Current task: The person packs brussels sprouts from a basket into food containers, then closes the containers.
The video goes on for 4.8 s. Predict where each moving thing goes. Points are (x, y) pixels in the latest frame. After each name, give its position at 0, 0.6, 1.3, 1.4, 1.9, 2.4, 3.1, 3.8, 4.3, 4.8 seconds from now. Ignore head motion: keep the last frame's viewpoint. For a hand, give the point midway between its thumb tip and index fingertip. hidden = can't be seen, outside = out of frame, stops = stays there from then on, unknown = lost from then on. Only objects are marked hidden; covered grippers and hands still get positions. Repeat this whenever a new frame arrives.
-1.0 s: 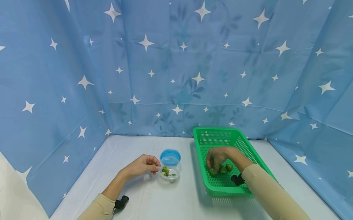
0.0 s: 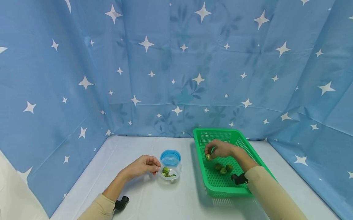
green brussels sprout: (208, 157) (207, 151) (204, 147) (203, 146) (199, 136) (193, 134) (183, 142) (176, 150) (175, 155) (174, 159)
right hand: (211, 158) (210, 152) (206, 147) (205, 146) (201, 137) (196, 135) (186, 142) (178, 151) (177, 156) (176, 160)

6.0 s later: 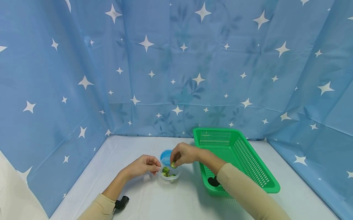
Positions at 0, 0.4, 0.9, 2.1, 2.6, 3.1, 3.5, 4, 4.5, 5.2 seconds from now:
green brussels sprout: (173, 165) (173, 167) (172, 170) stops
right hand: (175, 167) (175, 169) (175, 172) (176, 173) (175, 170) (177, 152) (182, 144) (186, 141) (197, 141) (209, 142)

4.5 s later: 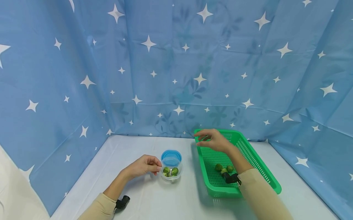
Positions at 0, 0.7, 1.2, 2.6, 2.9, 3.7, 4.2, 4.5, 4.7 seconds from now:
right hand: (198, 141) (210, 142) (211, 145) (212, 159) (214, 161) (217, 165) (219, 168) stops

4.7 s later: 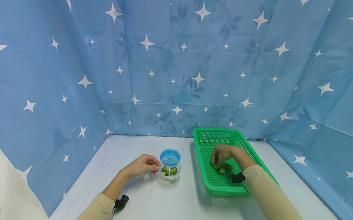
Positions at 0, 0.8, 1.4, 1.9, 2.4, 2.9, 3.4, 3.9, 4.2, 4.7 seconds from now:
green brussels sprout: (217, 166) (217, 166) (215, 163) (211, 156) (207, 143) (203, 134) (194, 132) (187, 134) (184, 134) (181, 136)
right hand: (219, 167) (218, 167) (216, 163) (212, 157) (208, 144) (206, 135) (197, 134) (190, 135) (188, 135) (184, 137)

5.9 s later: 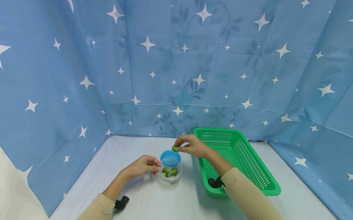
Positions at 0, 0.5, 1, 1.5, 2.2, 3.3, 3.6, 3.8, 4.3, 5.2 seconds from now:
green brussels sprout: (175, 149) (173, 156) (175, 160) (175, 163) (175, 168) (175, 171) stops
right hand: (178, 150) (176, 156) (177, 161) (178, 164) (178, 167) (178, 172) (178, 172) (178, 173) (178, 173) (178, 165)

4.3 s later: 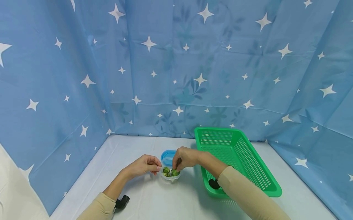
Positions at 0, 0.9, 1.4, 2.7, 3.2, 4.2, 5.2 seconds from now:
right hand: (178, 172) (178, 165) (179, 161) (186, 149) (193, 148) (203, 147) (211, 147)

